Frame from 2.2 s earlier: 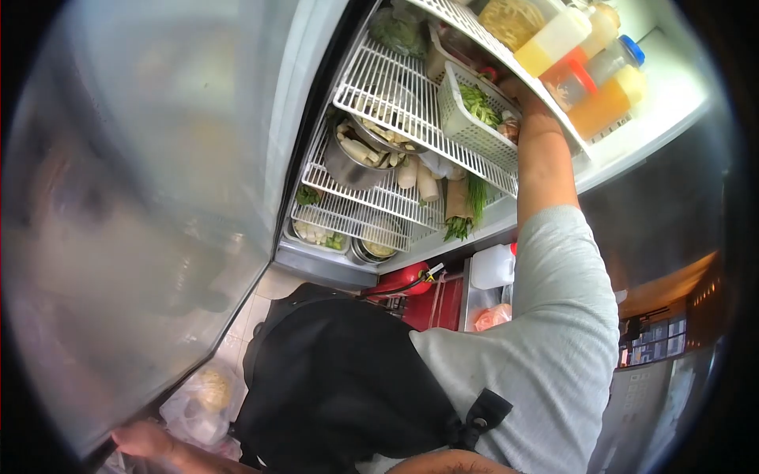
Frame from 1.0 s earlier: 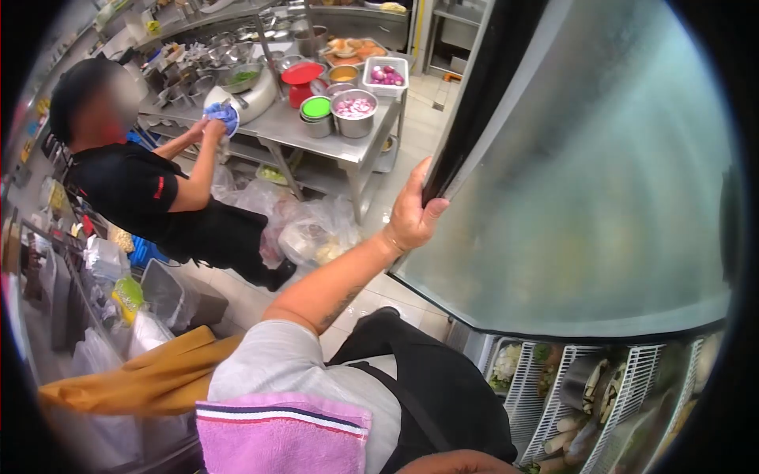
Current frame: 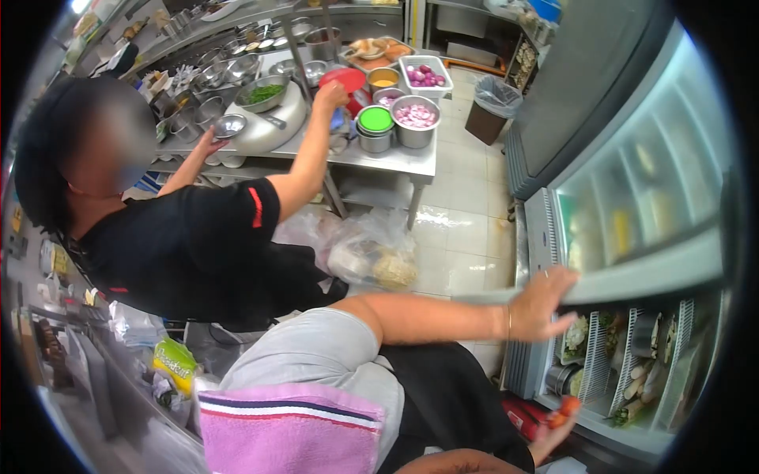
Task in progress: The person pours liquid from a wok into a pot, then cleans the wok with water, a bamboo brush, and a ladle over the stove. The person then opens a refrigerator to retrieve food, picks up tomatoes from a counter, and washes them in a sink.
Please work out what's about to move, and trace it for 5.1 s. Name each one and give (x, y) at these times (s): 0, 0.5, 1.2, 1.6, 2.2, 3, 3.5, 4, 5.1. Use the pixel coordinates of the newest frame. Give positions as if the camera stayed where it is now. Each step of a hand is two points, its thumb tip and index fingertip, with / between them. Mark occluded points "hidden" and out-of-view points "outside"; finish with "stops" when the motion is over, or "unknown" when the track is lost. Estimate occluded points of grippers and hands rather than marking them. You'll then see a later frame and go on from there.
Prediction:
glass refrigerator door: (617, 282) (608, 333) hidden hidden hidden hidden (665, 227) stops
two red tomatoes: (565, 410) (566, 309) (529, 160) (467, 108) (398, 106) (458, 83) outside outside outside
left hand: (570, 313)/(580, 275) (520, 292)/(542, 258) (523, 151)/(514, 151) (472, 99)/(466, 100) (381, 99)/(387, 98) (442, 66)/(440, 71) outside outside outside
right hand: (579, 407)/(576, 402) (501, 352)/(500, 357) (521, 163)/(527, 156) (476, 108)/(474, 109) (474, 56)/(472, 56) (446, 70)/(440, 71) (469, 39)/(463, 39) (469, 37)/(465, 35) (466, 1)/(466, 4)

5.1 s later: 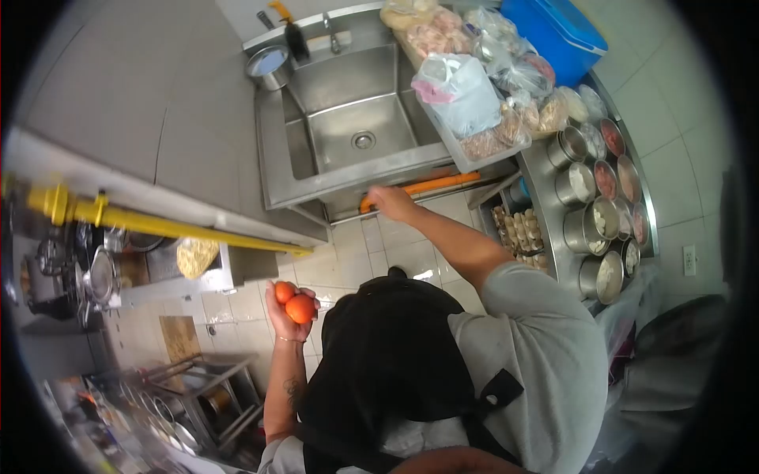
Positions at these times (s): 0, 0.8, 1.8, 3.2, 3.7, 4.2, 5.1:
two red tomatoes: (294, 302) (328, 84) (339, 69) hidden outside outside outside
left hand: (267, 281)/(295, 287) (321, 66)/(329, 71) (329, 55)/(336, 58) (456, 467)/(457, 468) outside outside outside
right hand: (372, 196)/(374, 198) (358, 19)/(348, 26) (334, 42)/(337, 31) (293, 411)/(288, 410) (327, 455)/(329, 457) outside outside

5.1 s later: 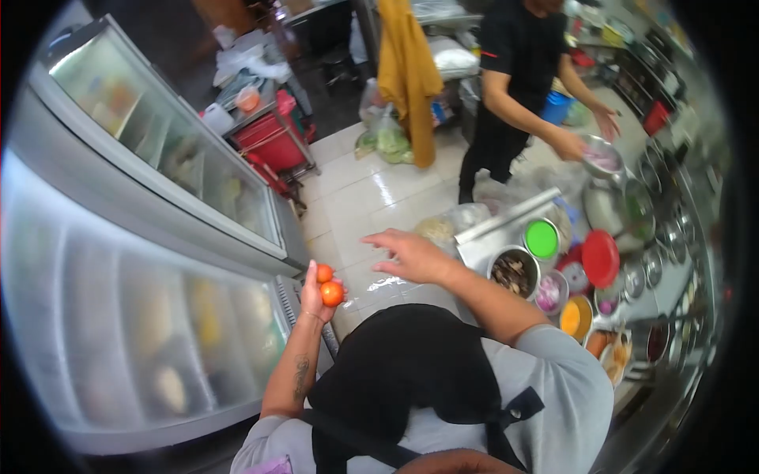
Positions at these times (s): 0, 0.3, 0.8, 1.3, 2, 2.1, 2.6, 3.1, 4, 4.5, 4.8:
two red tomatoes: (328, 286) (313, 219) (345, 115) (390, 92) (451, 88) (458, 81) (491, 72) (514, 77) (558, 87) (584, 96) (597, 99)
left hand: (316, 260)/(333, 266) (312, 202)/(314, 199) (352, 108)/(353, 110) (398, 81)/(402, 89) (463, 86)/(463, 87) (468, 82)/(468, 82) (502, 70)/(502, 74) (524, 80)/(524, 83) (568, 92)/(565, 96) (593, 104)/(589, 104) (605, 108)/(601, 109)
right hand: (379, 266)/(367, 237) (416, 206)/(414, 191) (427, 233)/(439, 230) (430, 222)/(437, 230) (441, 191)/(444, 194) (445, 179)/(448, 185) (460, 139)/(464, 149) (455, 135)/(454, 139) (480, 94)/(476, 98) (567, 115)/(568, 120) (607, 139)/(602, 146)

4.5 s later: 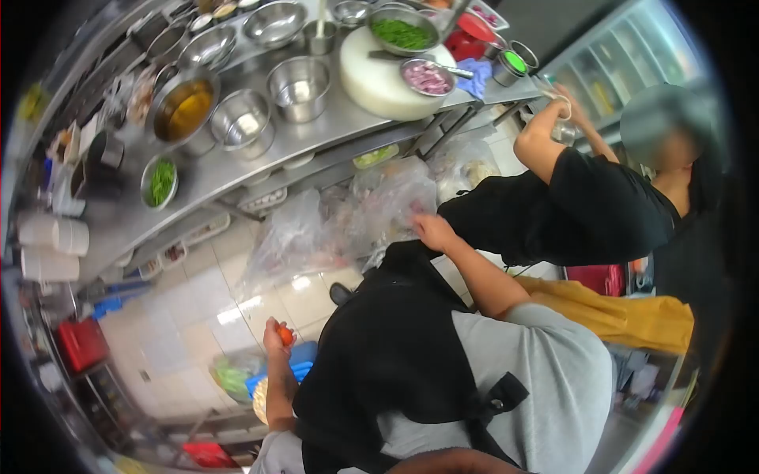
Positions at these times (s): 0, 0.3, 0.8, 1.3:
two red tomatoes: (285, 335) (263, 318) (227, 314) (233, 290)
shallow steel bowl of chopped red onion: (427, 78) (428, 77) (468, 105) hidden
left hand: (272, 314)/(278, 317) (254, 291)/(259, 296) (225, 290)/(229, 296) (233, 266)/(235, 272)
right hand: (418, 222)/(416, 215) (444, 94)/(441, 99) (474, 120)/(476, 122) (498, 93)/(499, 92)

